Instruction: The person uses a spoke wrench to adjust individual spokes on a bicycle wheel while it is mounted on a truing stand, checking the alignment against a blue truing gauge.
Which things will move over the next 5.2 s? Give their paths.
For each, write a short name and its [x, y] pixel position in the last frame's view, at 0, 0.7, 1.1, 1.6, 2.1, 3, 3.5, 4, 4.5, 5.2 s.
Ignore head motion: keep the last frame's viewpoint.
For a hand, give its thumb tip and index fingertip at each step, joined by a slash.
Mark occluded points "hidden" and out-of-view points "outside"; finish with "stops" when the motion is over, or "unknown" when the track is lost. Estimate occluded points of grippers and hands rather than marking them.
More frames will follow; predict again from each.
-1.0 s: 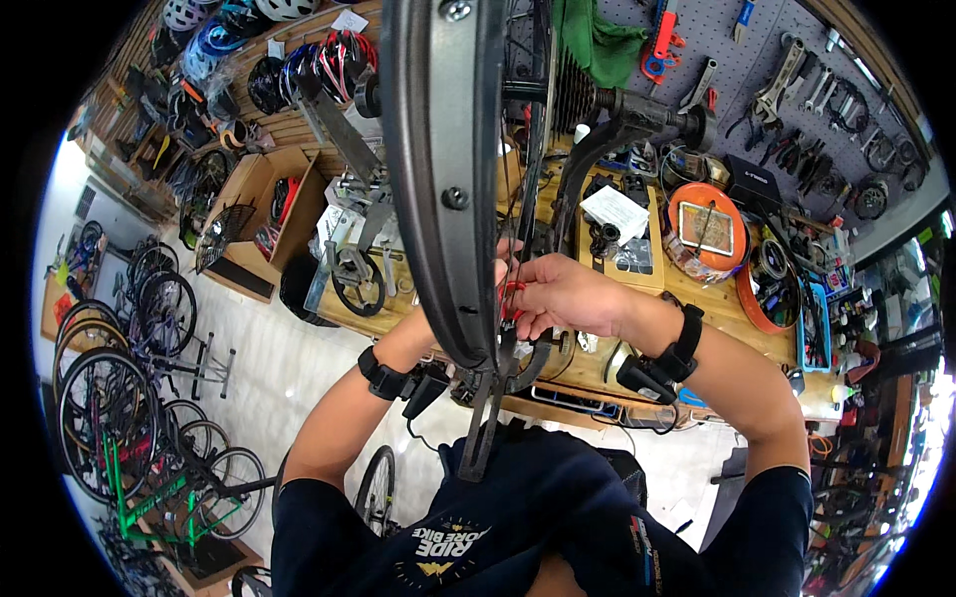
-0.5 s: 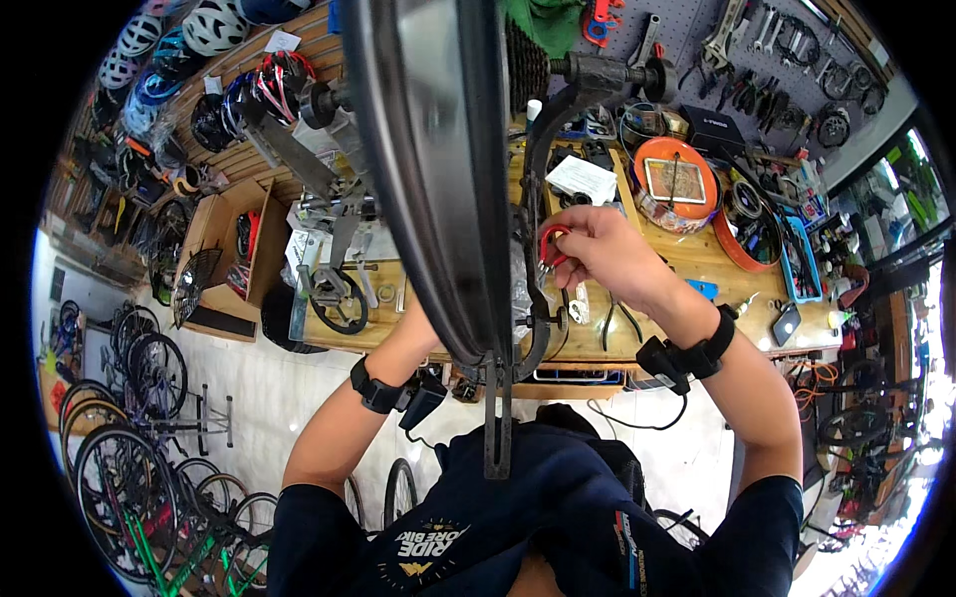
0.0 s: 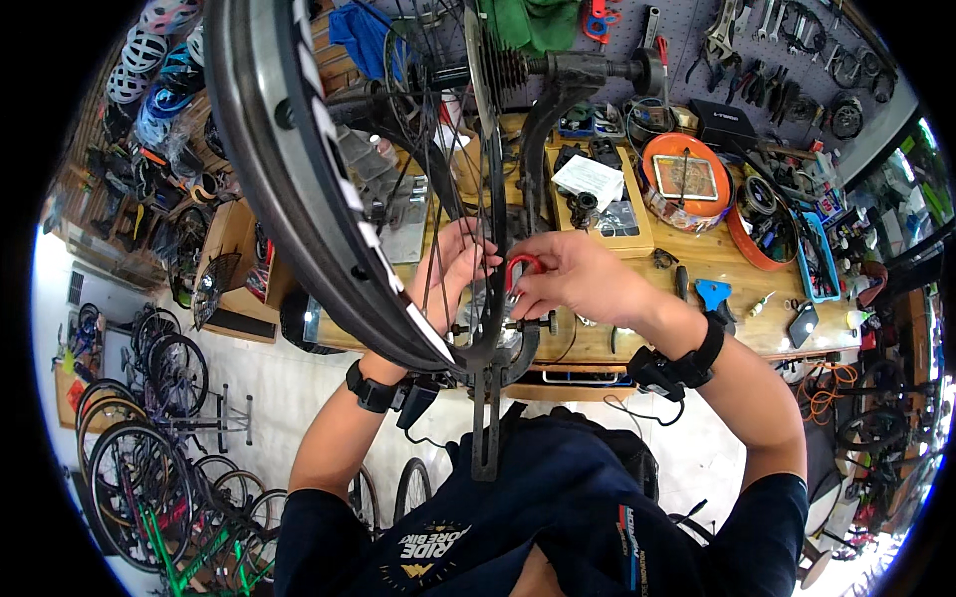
red spoke wrench: [520, 273] [503, 289] [492, 288] [483, 289] [474, 291] [473, 284] [470, 303] [464, 293] [475, 287] [477, 303]
black bicycle wheel: [391, 157] [352, 181] [354, 180] [365, 163] [372, 166] [378, 169] [390, 158] [393, 154] [385, 158] [390, 164]
right hand: [521, 284]/[508, 271] [491, 296]/[497, 292] [481, 296]/[479, 294] [474, 303]/[473, 291] [464, 313]/[461, 299] [446, 300]/[474, 272] [470, 302]/[471, 316] [450, 307]/[477, 318] [458, 306]/[476, 284] [467, 302]/[472, 317]

